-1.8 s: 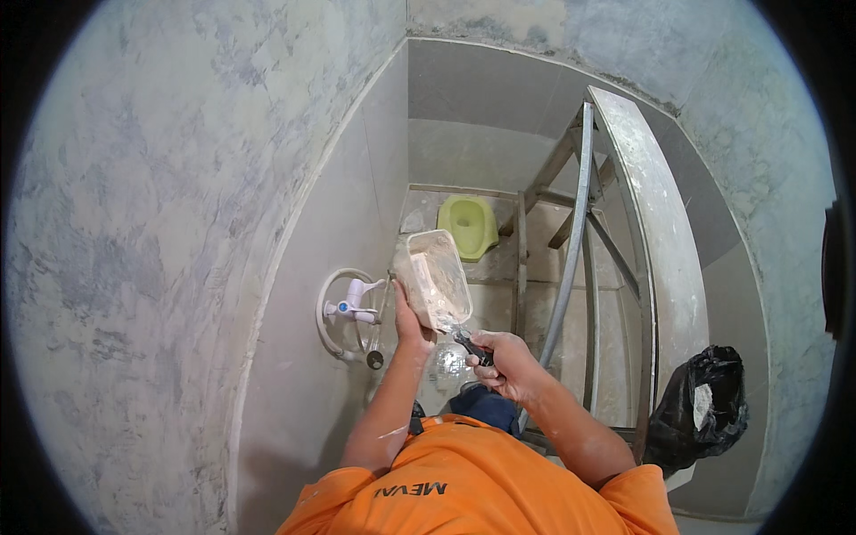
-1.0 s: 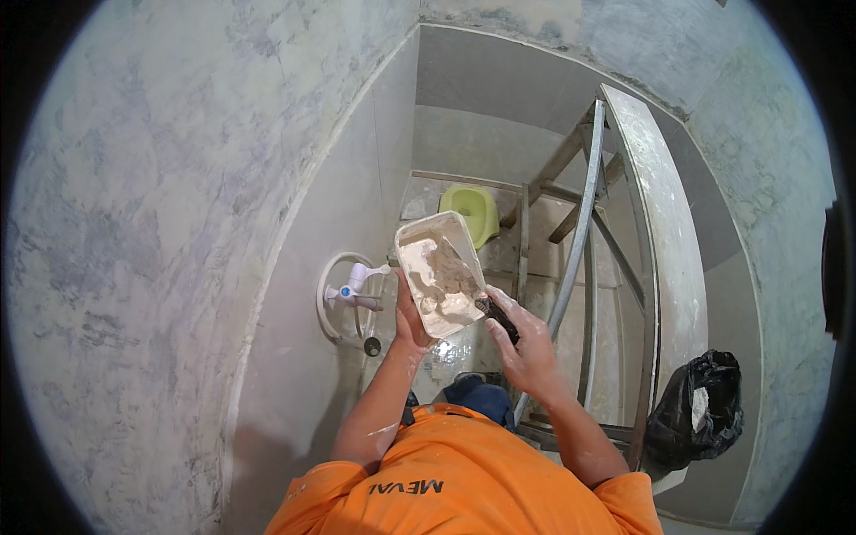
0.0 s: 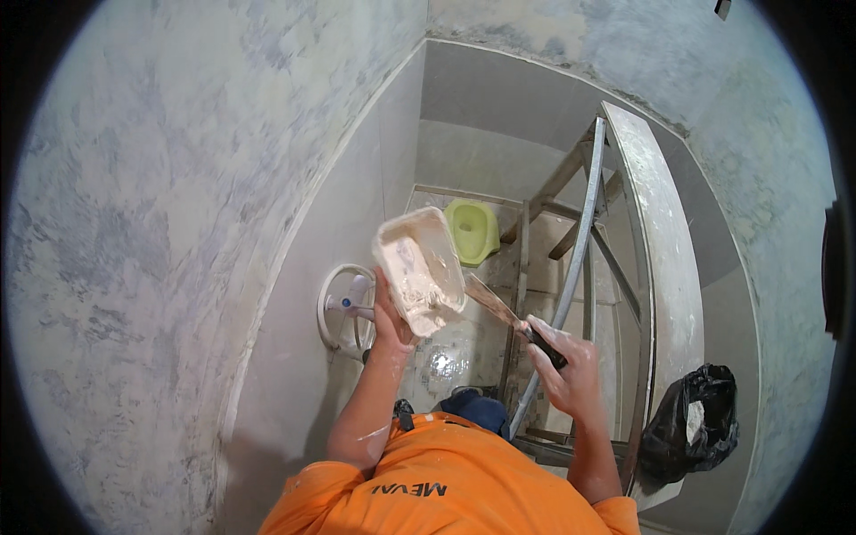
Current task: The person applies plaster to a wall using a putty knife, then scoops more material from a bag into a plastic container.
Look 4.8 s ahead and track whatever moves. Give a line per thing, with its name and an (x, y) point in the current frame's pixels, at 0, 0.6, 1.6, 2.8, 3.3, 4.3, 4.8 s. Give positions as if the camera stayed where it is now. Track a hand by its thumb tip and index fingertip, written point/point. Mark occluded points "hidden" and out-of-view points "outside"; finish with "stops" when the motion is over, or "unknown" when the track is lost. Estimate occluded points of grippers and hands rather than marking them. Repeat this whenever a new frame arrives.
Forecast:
white plastic container of plaster: (420, 270) (418, 295) (470, 294) (411, 272) (446, 281) (481, 287) (462, 288)
black-handled putty knife: (516, 322) (462, 319) (486, 311) (450, 326) (473, 322) (522, 366) (506, 362)
left hand: (371, 271)/(405, 255) (372, 291)/(407, 277) (430, 291)/(460, 283) (371, 278)/(404, 261) (403, 277)/(436, 267) (434, 284)/(465, 270) (406, 298)/(445, 277)
right hand: (532, 351)/(527, 320) (477, 338)/(473, 317) (501, 319)/(489, 326) (479, 352)/(471, 328) (496, 338)/(486, 322) (541, 369)/(527, 384) (529, 369)/(514, 383)

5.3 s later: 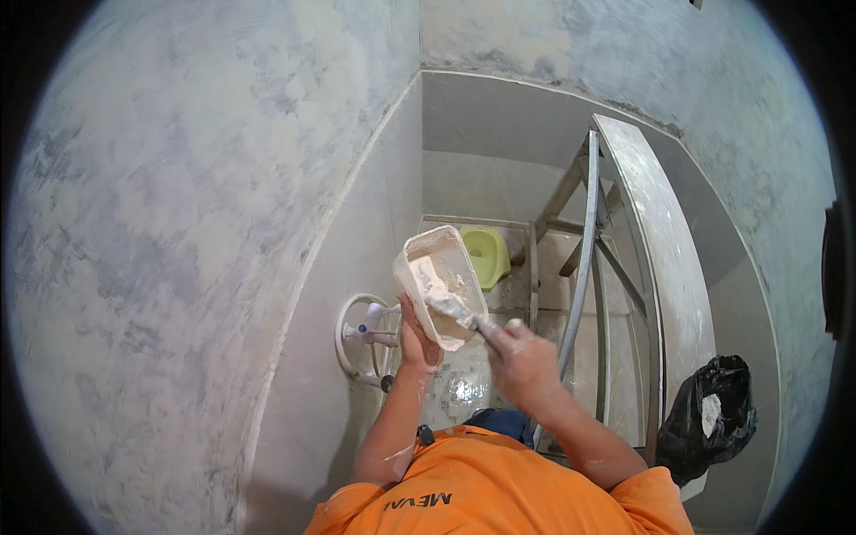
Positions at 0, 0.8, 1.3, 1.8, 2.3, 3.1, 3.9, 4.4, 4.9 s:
white plastic container of plaster: (440, 285) (451, 300) (451, 300) (438, 297) (436, 304) (428, 301) (419, 323) (433, 317) (417, 313)
black-handled putty knife: (472, 320) (489, 317) (496, 305) (469, 345) (466, 346) (435, 310) (434, 366) (456, 326) (433, 331)
left hand: (397, 296)/(430, 282) (410, 308)/(439, 293) (409, 309)/(436, 291) (397, 298)/(423, 284) (394, 299)/(420, 290) (384, 300)/(415, 293) (384, 321)/(406, 313) (395, 320)/(423, 311) (381, 319)/(413, 308)
right hand: (496, 345)/(490, 323) (521, 338)/(511, 323) (520, 327)/(510, 302) (482, 346)/(476, 362) (485, 345)/(474, 355) (452, 341)/(449, 319) (445, 370)/(444, 376) (463, 339)/(458, 341) (454, 351)/(450, 329)

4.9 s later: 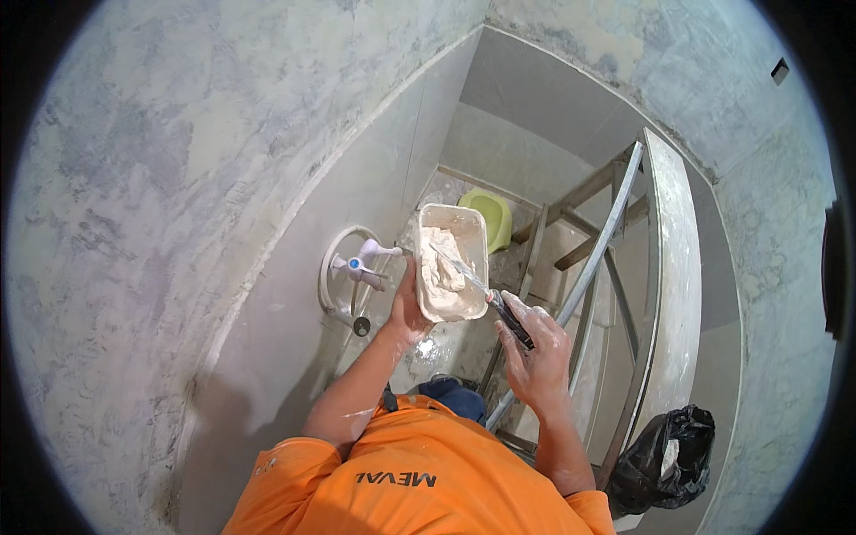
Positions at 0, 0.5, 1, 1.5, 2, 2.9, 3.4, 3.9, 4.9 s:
white plastic container of plaster: (452, 262) (445, 259) (445, 258) (456, 258) (445, 269) (504, 282) (517, 265) (536, 262) (597, 308)
black-handled putty knife: (487, 293) (476, 292) (472, 302) (492, 317) (486, 317) (572, 268) (597, 249) (602, 217) (650, 251)
left hand: (406, 256)/(447, 254) (400, 250)/(438, 250) (407, 248)/(439, 247) (420, 249)/(450, 246) (407, 260)/(436, 256) (472, 262)/(492, 265) (480, 248)/(504, 250) (504, 227)/(518, 205) (578, 252)/(586, 242)
right hand: (506, 326)/(511, 298) (484, 321)/(486, 290) (485, 323)/(484, 299) (508, 325)/(505, 311) (502, 325)/(505, 318) (589, 260)/(593, 273) (615, 242)/(617, 251) (624, 215)/(627, 227) (660, 250)/(666, 247)

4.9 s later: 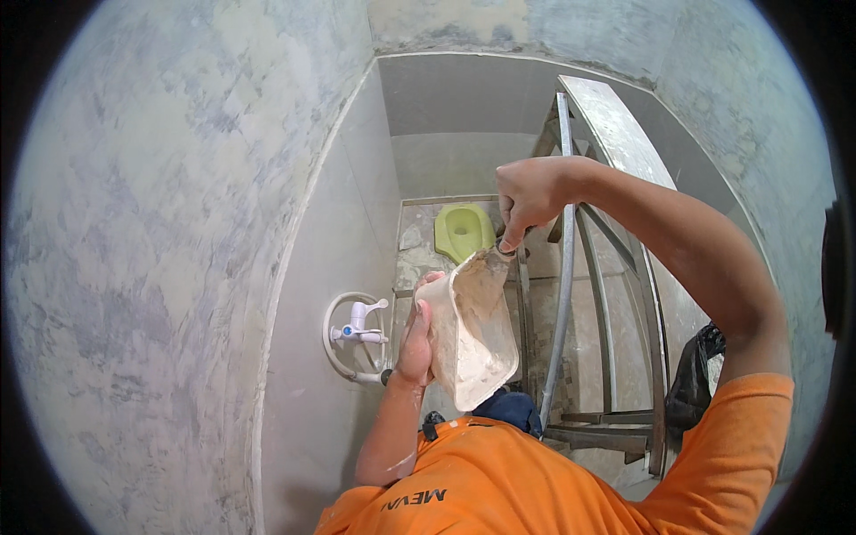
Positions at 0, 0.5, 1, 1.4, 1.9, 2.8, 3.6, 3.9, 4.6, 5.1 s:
white plastic container of plaster: (468, 330) (431, 319) (458, 333) (425, 297) (387, 371) (352, 365) (396, 328) (404, 334) stops
black-handled putty knife: (503, 254) (450, 259) (442, 280) (419, 305) (384, 342) (342, 359) (404, 317) (418, 314) (427, 316) (439, 304)
left hand: (419, 296)/(441, 275) (370, 289)/(418, 270) (404, 297)/(442, 291) (375, 327)/(397, 313) (328, 338)/(376, 314) (289, 347)/(320, 322) (344, 305)/(370, 275) (348, 310)/(373, 277) (344, 318)/(375, 288) (339, 321)/(374, 297)
right hand: (511, 249)/(526, 237) (472, 267)/(493, 240) (455, 258)/(450, 234) (390, 385)/(398, 377) (419, 351)/(430, 316) (379, 381)/(370, 359) (435, 345)/(426, 330) (456, 343)/(456, 332) (459, 336)/(451, 317) (463, 321)/(460, 305)

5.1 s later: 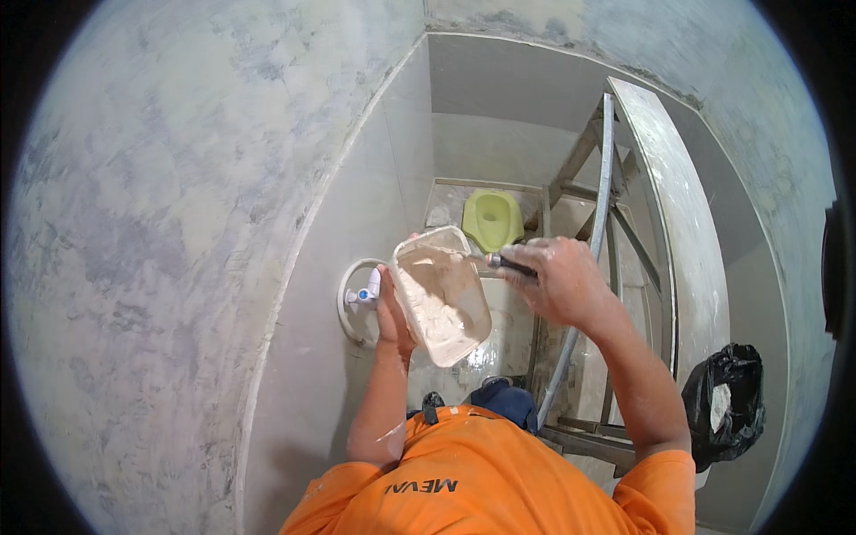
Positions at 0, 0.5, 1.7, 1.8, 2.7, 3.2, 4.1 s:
white plastic container of plaster: (440, 294) (440, 318) (420, 280) (421, 281) (395, 252) (458, 209) (561, 44)
black-handled putty knife: (488, 259) (500, 311) (467, 309) (466, 304) (435, 291) (476, 245) (587, 53)
left hand: (378, 264)/(416, 247) (391, 286)/(411, 252) (380, 261)/(408, 243) (381, 263)/(408, 245) (352, 264)/(391, 248) (426, 211)/(452, 206) (549, 39)/(559, 43)
right hand: (510, 281)/(509, 265) (522, 336)/(526, 330) (494, 328)/(487, 306) (491, 324)/(486, 302) (445, 315)/(450, 293) (487, 247)/(479, 254) (594, 56)/(597, 61)

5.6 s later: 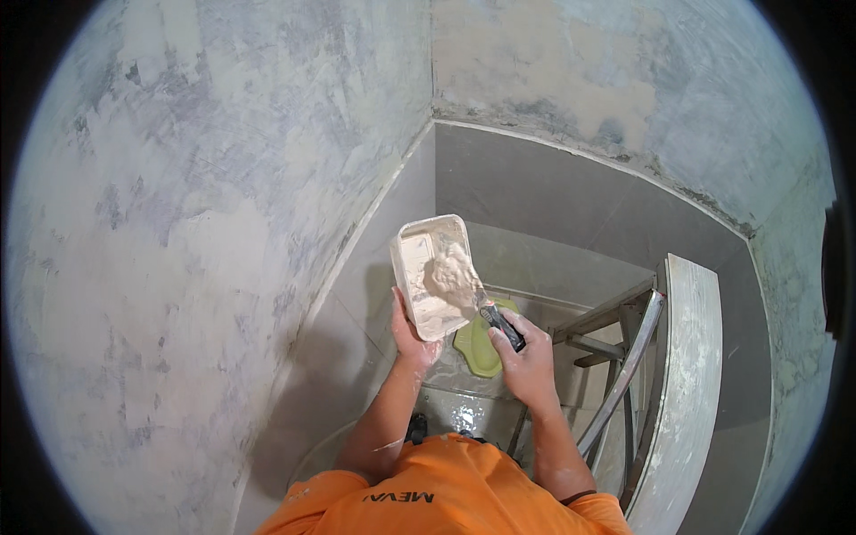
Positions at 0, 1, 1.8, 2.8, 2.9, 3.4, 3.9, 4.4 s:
white plastic container of plaster: (435, 276) (496, 300) (474, 317) (436, 269) (441, 274) (464, 282) (488, 280) (443, 307)
black-handled putty knife: (483, 305) (534, 391) (520, 391) (513, 396) (530, 388) (490, 331) (494, 335) (454, 349)
left hand: (394, 291)/(420, 271) (459, 311)/(485, 294) (438, 340)/(465, 313) (401, 292)/(423, 270) (401, 290)/(426, 269) (425, 289)/(451, 275) (451, 283)/(472, 279) (400, 314)/(432, 307)
right hand: (496, 332)/(497, 311) (542, 434)/(543, 398) (530, 406)/(518, 413) (531, 425)/(529, 390) (541, 419)/(542, 388) (499, 353)/(499, 333) (506, 340)/(499, 346) (466, 374)/(466, 347)

